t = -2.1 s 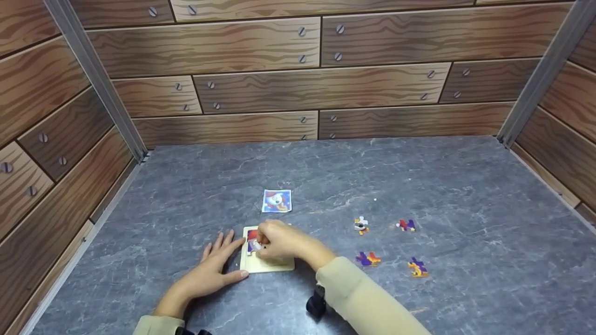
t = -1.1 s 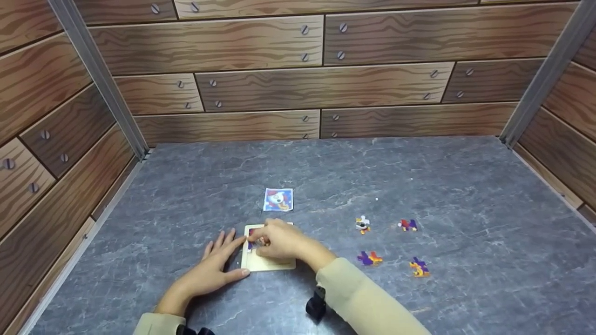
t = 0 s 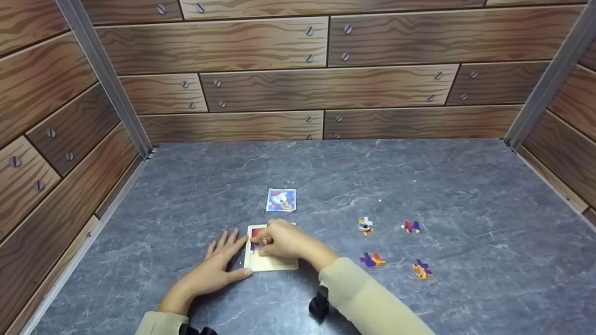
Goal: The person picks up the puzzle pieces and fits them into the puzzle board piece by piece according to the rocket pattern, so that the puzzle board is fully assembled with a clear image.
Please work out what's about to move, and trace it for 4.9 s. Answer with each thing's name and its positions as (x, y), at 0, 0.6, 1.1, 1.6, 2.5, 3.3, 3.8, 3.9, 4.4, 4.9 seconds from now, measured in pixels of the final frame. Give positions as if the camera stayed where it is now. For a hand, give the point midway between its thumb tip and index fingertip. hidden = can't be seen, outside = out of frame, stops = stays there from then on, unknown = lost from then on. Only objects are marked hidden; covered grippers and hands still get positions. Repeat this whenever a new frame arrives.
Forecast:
right hand: (266, 250) (267, 249) (272, 251) (271, 250) (289, 242) (345, 225) (367, 224) (371, 223) (376, 231) (377, 233)

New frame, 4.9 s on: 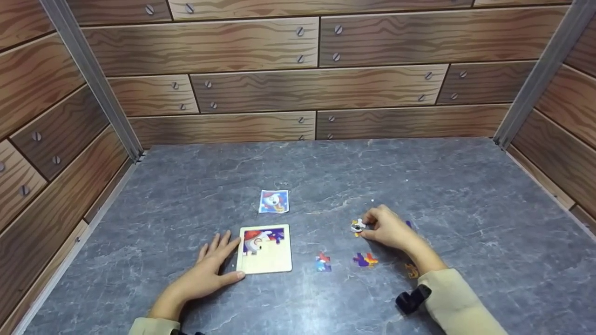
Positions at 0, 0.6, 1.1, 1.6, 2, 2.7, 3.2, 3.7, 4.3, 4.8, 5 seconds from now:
white dog-face puzzle piece: (359, 226) (354, 235) (355, 233) (349, 226) (324, 223) (272, 240) (265, 247) stops
right hand: (370, 233) (370, 234) (366, 239) (362, 234) (337, 232) (289, 245) (283, 251) (278, 247) (274, 247) (296, 237) (315, 232)

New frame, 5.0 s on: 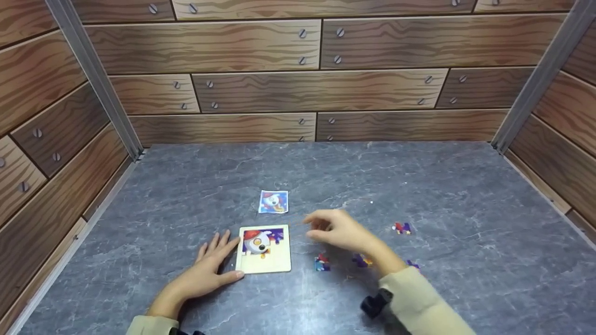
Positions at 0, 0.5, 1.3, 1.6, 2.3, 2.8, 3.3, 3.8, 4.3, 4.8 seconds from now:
red and purple puzzle piece: (401, 228) (401, 228) (401, 228) (402, 228) (404, 228) (404, 225) (388, 221) (348, 220) (304, 234) (279, 244)
right hand: (314, 232) (369, 224) (411, 228) (411, 231) (413, 234) (414, 233) (399, 230) (360, 229) (318, 239) (296, 248)

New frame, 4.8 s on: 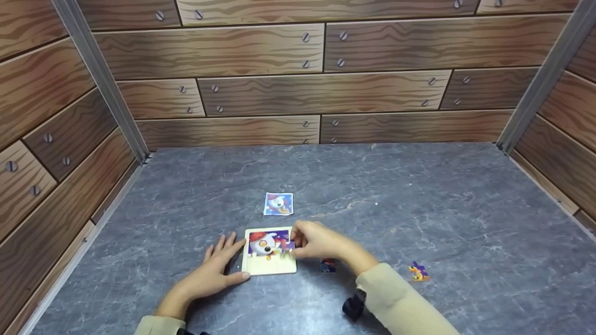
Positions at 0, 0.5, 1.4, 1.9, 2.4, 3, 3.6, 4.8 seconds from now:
right hand: (302, 250) (299, 251) (291, 251) (301, 245) (320, 247) (334, 259) (338, 269) (339, 269)

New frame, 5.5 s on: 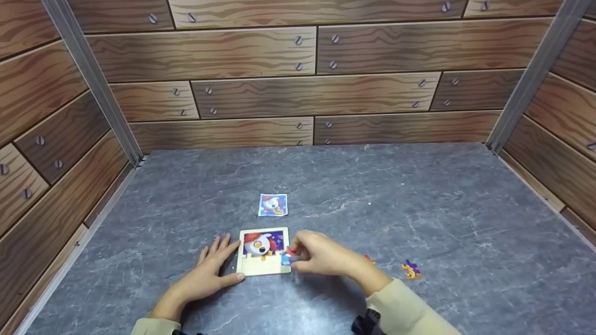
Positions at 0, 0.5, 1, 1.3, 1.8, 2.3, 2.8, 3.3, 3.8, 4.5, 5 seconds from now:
light blue and red puzzle piece: (288, 257) (258, 260) (251, 264) stops
right hand: (302, 262) (274, 264) (268, 266) (264, 266) (268, 264) (262, 266) (266, 262) (295, 256) (332, 245) (364, 249) (371, 263)

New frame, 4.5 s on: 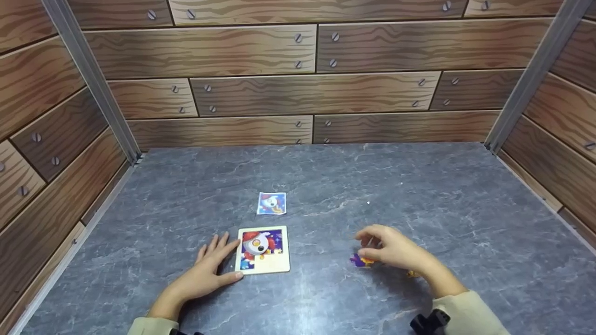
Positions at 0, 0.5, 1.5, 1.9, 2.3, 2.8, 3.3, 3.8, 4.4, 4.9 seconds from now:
purple and orange puzzle piece: (361, 261) (362, 260) (360, 260) (344, 253) (317, 250) (281, 257) (264, 260) stops
right hand: (363, 248) (370, 262) (371, 263) (355, 258) (329, 255) (296, 261) (279, 263) (277, 264) (274, 262) (281, 258)

